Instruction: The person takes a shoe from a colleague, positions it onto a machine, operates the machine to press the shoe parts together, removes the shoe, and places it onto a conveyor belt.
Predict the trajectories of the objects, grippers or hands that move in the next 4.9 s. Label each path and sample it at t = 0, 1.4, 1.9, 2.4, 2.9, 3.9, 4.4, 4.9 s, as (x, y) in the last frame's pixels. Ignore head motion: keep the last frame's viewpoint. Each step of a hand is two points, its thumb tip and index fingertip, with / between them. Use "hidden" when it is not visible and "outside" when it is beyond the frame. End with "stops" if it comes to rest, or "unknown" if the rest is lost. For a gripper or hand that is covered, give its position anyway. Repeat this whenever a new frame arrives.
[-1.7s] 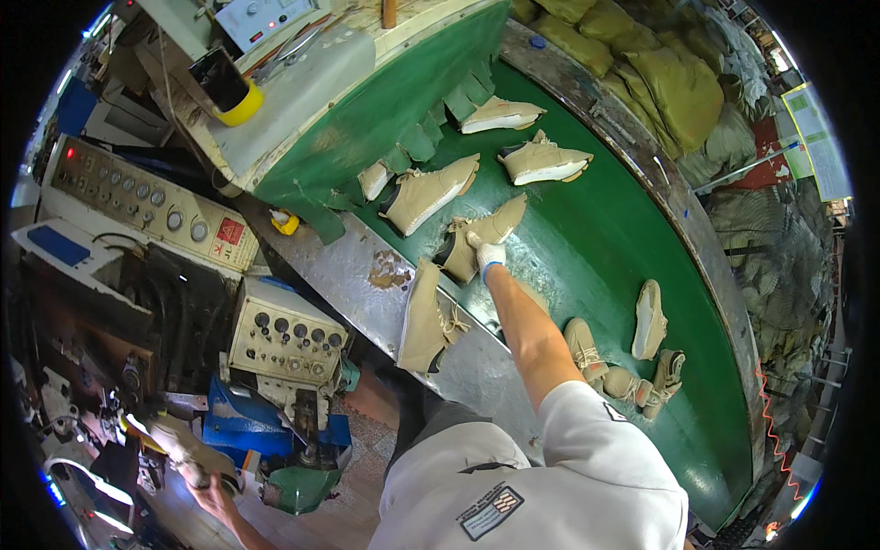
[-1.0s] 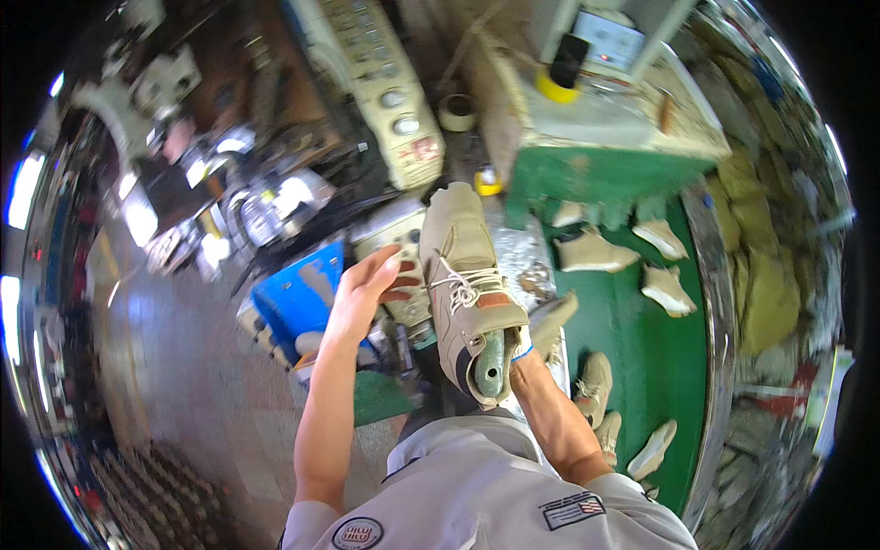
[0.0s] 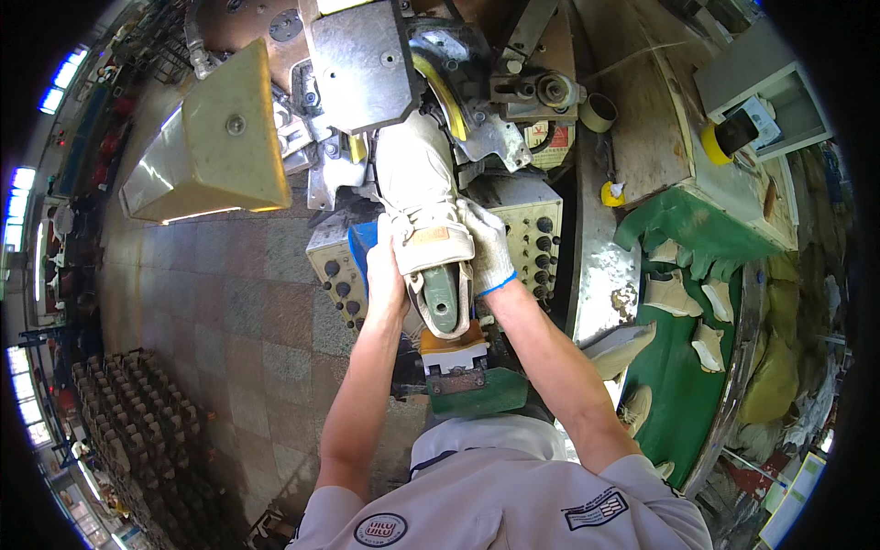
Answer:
beige lace-up shoe on a last: hidden (409, 317) (455, 388) (600, 375) (651, 430) stops
beige lace-up shoe on a last: (426, 220) (425, 245) (425, 245) (425, 245) (425, 245) hidden hidden hidden
beige lace-up shoe on a last: (671, 296) (671, 296) (671, 296) (671, 296) (671, 296) (568, 311) (445, 240) (424, 219)
left hand: (393, 225)/(412, 219) (432, 342)/(420, 335) (411, 415)/(409, 395) (642, 358)/(631, 346) (590, 357)/(582, 348) (544, 260)/(541, 260) (382, 228)/(370, 204) (398, 229)/(416, 225)
right hand: (459, 205)/(446, 196) (597, 302)/(581, 283) (542, 330)/(467, 307) (670, 359)/(651, 347) (669, 347)/(664, 361) (603, 298)/(577, 290) (483, 213)/(465, 200) (460, 197)/(444, 196)

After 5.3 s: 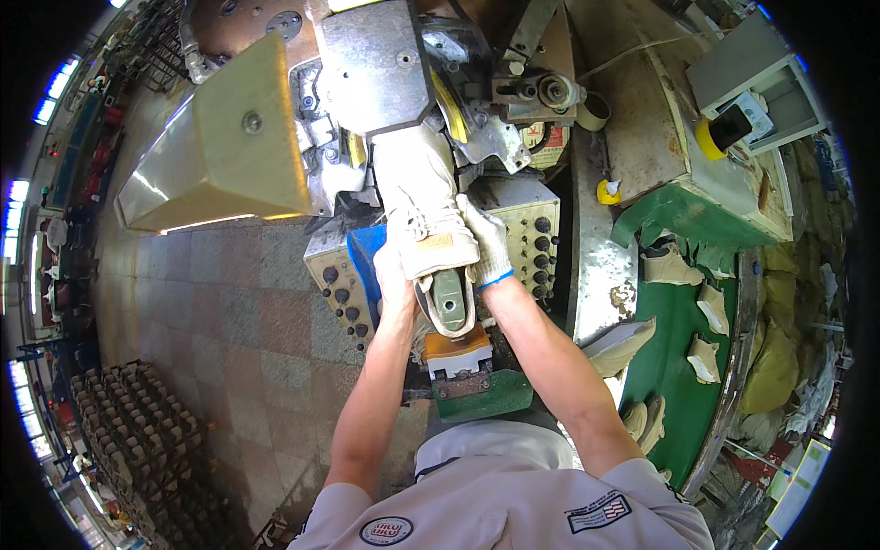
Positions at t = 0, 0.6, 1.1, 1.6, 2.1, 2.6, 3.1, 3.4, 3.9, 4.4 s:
beige lace-up shoe on a last: hidden (413, 314) (387, 365) (555, 377) (613, 390) (643, 383) (638, 390) (659, 398) stops
beige lace-up shoe on a last: (426, 223) (429, 246) stops
left hand: (399, 231)/(419, 225) (438, 331)/(431, 330) (393, 397)/(379, 366) (504, 345)/(508, 335) (655, 348)/(643, 347) (687, 349)/(681, 348) (644, 320)/(633, 318) (695, 173)/(672, 138) (706, 146)/(690, 111) (699, 138)/(687, 110)
right hand: (460, 198)/(447, 201) (582, 292)/(567, 273) (571, 312)/(550, 291) (611, 363)/(578, 321) (667, 392)/(655, 346) (691, 378)/(687, 345) (658, 371)/(660, 356) (726, 238)/(733, 226) (710, 168)/(724, 144) (709, 170)/(723, 144)

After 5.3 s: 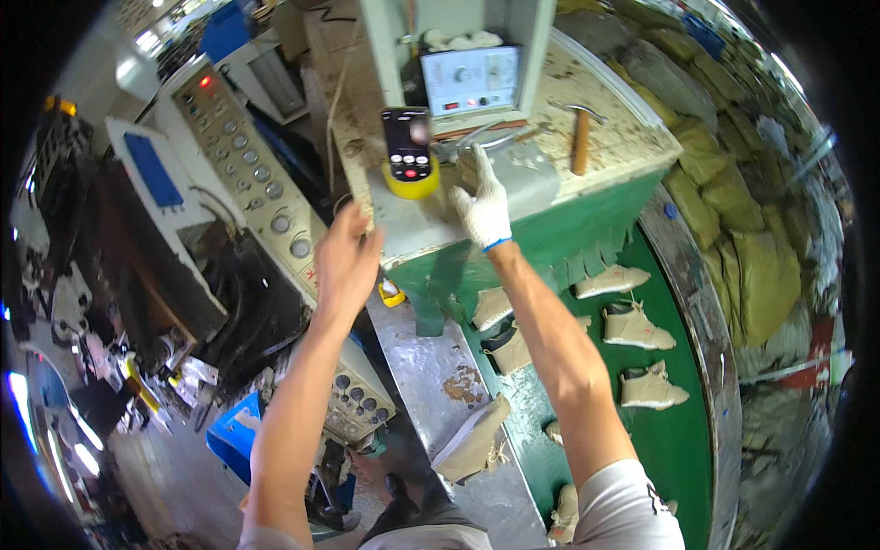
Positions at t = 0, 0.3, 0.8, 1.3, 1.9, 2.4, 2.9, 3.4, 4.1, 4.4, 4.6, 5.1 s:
beige lace-up shoe on a last: (195, 448) (195, 448) (195, 448) (195, 448) hidden hidden hidden hidden (287, 458) (290, 462) (270, 494) outside
beige lace-up shoe on a last: (652, 389) (652, 389) (648, 393) (543, 441) (204, 491) (165, 459) (173, 441) (174, 440) (180, 459) stops
left hand: (380, 232)/(361, 207) (361, 433)/(359, 426) (417, 495)/(414, 488) (370, 480)/(373, 468) (212, 456)/(215, 448) (183, 443)/(178, 426) (202, 437)/(217, 426) (203, 435)/(221, 425) (320, 481)/(320, 477) (310, 477)/(310, 478) (289, 504)/(284, 494) outside/(198, 533)
right hand: (456, 187)/(478, 144) (585, 357)/(590, 354) (636, 381)/(642, 386) (563, 461)/(541, 442) (245, 467)/(244, 446) (199, 426)/(204, 410) (205, 415)/(206, 405) (213, 409)/(212, 409) (339, 450)/(337, 427) (338, 455)/(337, 436) (303, 467)/(302, 446) outside/(208, 537)

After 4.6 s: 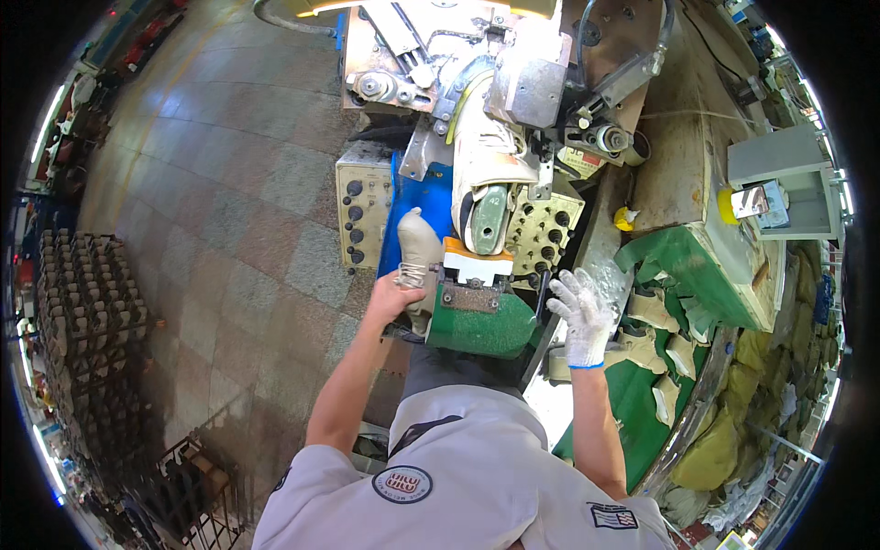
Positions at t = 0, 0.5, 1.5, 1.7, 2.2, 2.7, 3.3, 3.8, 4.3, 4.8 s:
beige lace-up shoe on a last: (418, 268) (455, 306) (597, 332) stops
beige lace-up shoe on a last: (488, 172) (488, 172) (488, 172) (488, 172) (488, 172) hidden hidden hidden (423, 265) (430, 258)
beige lace-up shoe on a last: (641, 349) (641, 349) (641, 349) (637, 362) (645, 354) (534, 229) (488, 158) (487, 159) (482, 178) (482, 178)
left hand: (425, 293)/(420, 277) (387, 336)/(438, 274) (588, 334)/(586, 307) (558, 314)/(554, 297) (641, 294)/(631, 287) (483, 180)/(481, 169) (464, 165)/(474, 161) (464, 167)/(475, 164) (418, 282)/(426, 277) (427, 281)/(418, 261)
right hand: (592, 292)/(580, 271) (448, 430)/(526, 301) (624, 359)/(615, 364) (630, 351)/(627, 352) (631, 352)/(631, 332) (563, 223)/(548, 211) (521, 152)/(508, 147) (522, 151)/(506, 153) (585, 274)/(580, 257) (583, 290)/(579, 274)

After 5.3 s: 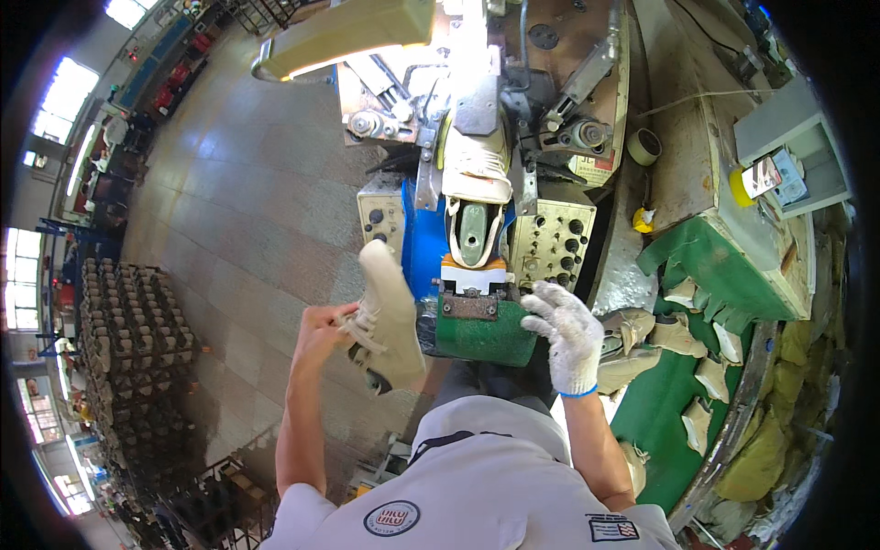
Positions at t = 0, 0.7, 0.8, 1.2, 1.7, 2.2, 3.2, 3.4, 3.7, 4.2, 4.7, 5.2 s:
beige lace-up shoe on a last: (389, 316) (628, 399) (631, 426) (643, 414) stops
beige lace-up shoe on a last: (476, 186) (476, 186) (476, 186) (476, 186) (476, 186) (476, 186) hidden hidden hidden hidden hidden (467, 278)
beige lace-up shoe on a last: (697, 423) (697, 423) (697, 423) (697, 423) (694, 425) (638, 329) (473, 170) (473, 176) (470, 175) (474, 175) (476, 174) (481, 187)
left hand: (360, 326)/(365, 308) (586, 355)/(582, 352) (585, 362)/(582, 357) (562, 384)/(560, 379) (565, 383)/(562, 377) (635, 254)/(630, 257) (439, 152)/(436, 141) (443, 181)/(461, 179) (445, 180)/(469, 179) (453, 190)/(471, 188) (444, 180)/(473, 190) (467, 301)/(461, 281)
right hand: (566, 307)/(548, 287) (672, 377)/(656, 370) (668, 398)/(654, 399) (677, 419)/(663, 427) (693, 429)/(691, 421) (656, 333)/(638, 308) (506, 161)/(503, 156) (506, 165)/(500, 164) (505, 168)/(498, 170) (507, 171)/(494, 181) (509, 169)/(494, 184) (604, 284)/(593, 269)

